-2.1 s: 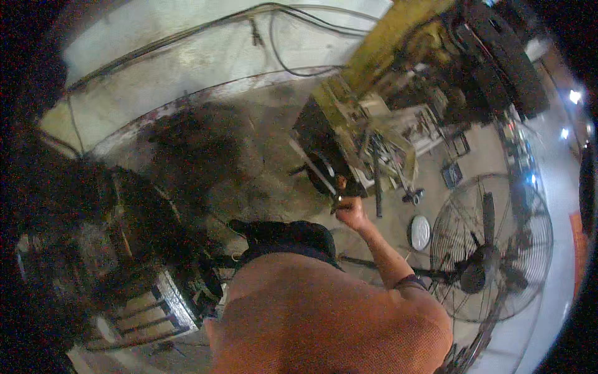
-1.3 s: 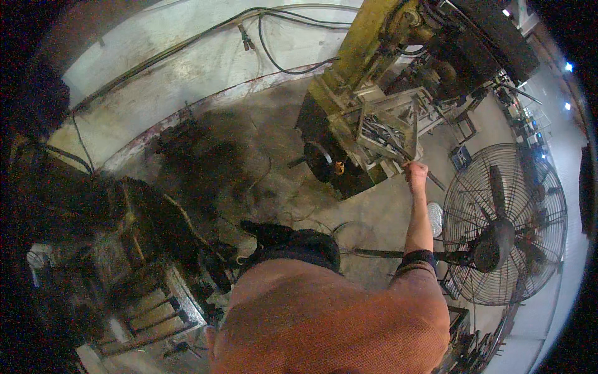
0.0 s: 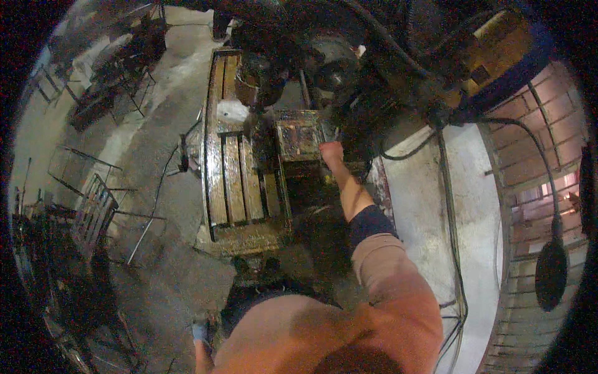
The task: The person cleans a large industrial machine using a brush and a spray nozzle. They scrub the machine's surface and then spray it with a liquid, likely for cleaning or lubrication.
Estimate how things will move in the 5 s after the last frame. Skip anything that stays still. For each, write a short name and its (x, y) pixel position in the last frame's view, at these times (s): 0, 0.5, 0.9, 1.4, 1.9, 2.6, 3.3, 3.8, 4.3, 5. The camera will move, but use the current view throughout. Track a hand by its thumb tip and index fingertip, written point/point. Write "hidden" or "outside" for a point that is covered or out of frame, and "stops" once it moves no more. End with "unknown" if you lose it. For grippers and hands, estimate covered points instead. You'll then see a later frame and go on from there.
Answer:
long flat metal scraper with wooden handle: (322, 134) (325, 133) (320, 136) (329, 125) (332, 124) (335, 120) (332, 115) (335, 125) (326, 128) (323, 133)
small dark brush: (209, 324) (194, 309) (206, 309) (204, 316) (218, 315) (272, 331) (244, 330) (244, 321) (245, 323) (220, 326)
left hand: (209, 317)/(209, 318) (191, 305)/(193, 305) (205, 305)/(206, 302) (201, 312)/(201, 309) (216, 313)/(217, 311) (270, 328)/(268, 327) (239, 326)/(240, 323) (242, 318)/(243, 316) (243, 320)/(244, 318) (235, 324)/(236, 322)
right hand: (322, 148)/(323, 149) (326, 149)/(331, 150) (322, 156)/(328, 157) (337, 143)/(344, 142) (342, 137)/(346, 135) (348, 119)/(350, 116) (345, 120)/(345, 120) (345, 131)/(348, 129) (332, 139)/(332, 134) (332, 149)/(336, 148)

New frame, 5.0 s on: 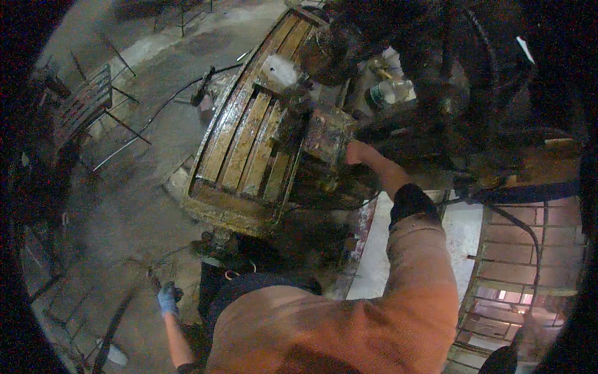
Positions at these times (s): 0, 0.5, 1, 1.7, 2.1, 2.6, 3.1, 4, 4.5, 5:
long flat metal scraper with wooden handle: (349, 139) (359, 150) (360, 161) (339, 170) (295, 163) (305, 158) (310, 160) (310, 158) (302, 162) (318, 182)
small dark brush: (156, 280) (155, 276) (165, 276) (164, 276) (134, 281) (140, 274) (144, 287) (146, 281) (161, 290) (155, 277)
left hand: (172, 284)/(174, 284) (166, 276)/(167, 272) (166, 273)/(168, 273) (163, 274)/(164, 273) (133, 274)/(134, 271) (141, 271)/(142, 268) (146, 284)/(147, 280) (147, 279)/(148, 275) (159, 282)/(160, 278) (156, 275)/(158, 272)
right hand: (350, 159)/(354, 160) (356, 175)/(362, 175) (359, 182)/(362, 183) (328, 187)/(330, 185) (288, 173)/(289, 168) (296, 165)/(297, 164) (301, 165)/(300, 166) (300, 164)/(301, 163) (298, 169)/(300, 172) (300, 188)/(303, 190)

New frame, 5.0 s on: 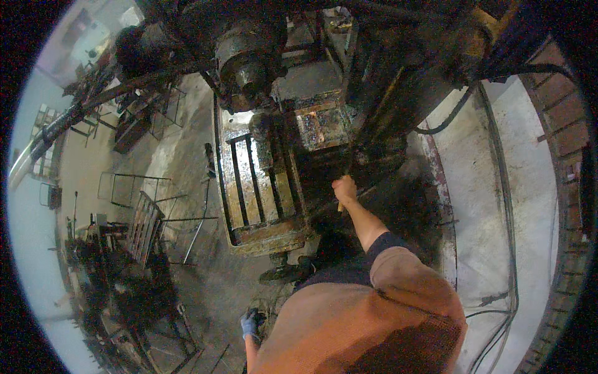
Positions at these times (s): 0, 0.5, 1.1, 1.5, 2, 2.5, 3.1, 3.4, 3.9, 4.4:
long flat metal scraper with wooden handle: (348, 168) (356, 153) (366, 149) (358, 142) (347, 132) (351, 130) (350, 118) (355, 119) (365, 146) (380, 160)
small dark brush: (256, 313) (254, 312) (261, 311) (254, 308) (255, 304) (257, 307) (259, 310) (272, 310) (266, 310) (264, 316)
left hand: (256, 312)/(257, 309) (254, 309)/(254, 307) (265, 310)/(265, 308) (256, 311)/(257, 308) (261, 310)/(262, 309) (264, 310)/(265, 309) (266, 315)/(266, 312) (276, 312)/(275, 308) (269, 311)/(268, 308) (266, 318)/(265, 315)
right hand: (335, 183)/(339, 183) (348, 161)/(348, 165) (379, 160)/(381, 158) (370, 154)/(374, 154) (360, 142)/(362, 144) (369, 145)/(371, 144) (365, 137)/(367, 135) (378, 139)/(381, 138) (381, 158)/(384, 156) (390, 177)/(390, 174)

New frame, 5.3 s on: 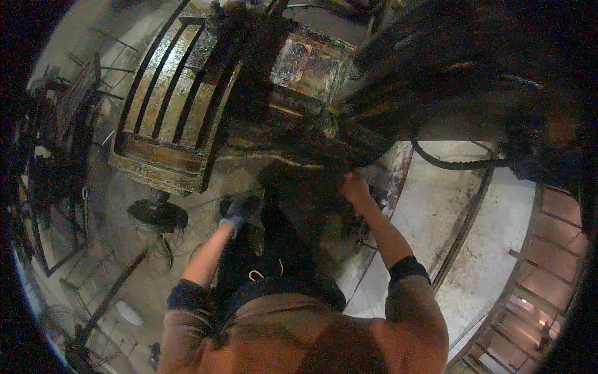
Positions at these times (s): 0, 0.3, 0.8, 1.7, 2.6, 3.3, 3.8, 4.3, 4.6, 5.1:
long flat metal scraper with wooden handle: (343, 161) (331, 169) (357, 127) (350, 131) (319, 147) (340, 165) (344, 166) (330, 164) (340, 162) (332, 156)
small dark brush: (250, 204) (263, 191) (265, 205) (242, 211) (289, 158) (298, 151) (301, 146) (295, 149) (296, 147) (300, 150)
left hand: (254, 210)/(256, 199) (268, 194)/(269, 190) (267, 209)/(266, 202) (243, 212)/(245, 207) (277, 143)/(286, 143) (295, 135)/(304, 134) (296, 134)/(304, 135) (291, 136)/(299, 137) stops
right hand: (350, 178)/(346, 178) (337, 190)/(336, 186) (373, 143)/(375, 139) (360, 150)/(363, 147) (339, 173)/(331, 153) (338, 190)/(339, 172) (357, 186)/(353, 169) (311, 187)/(324, 169) (333, 185)/(337, 167) (337, 183)/(337, 160)

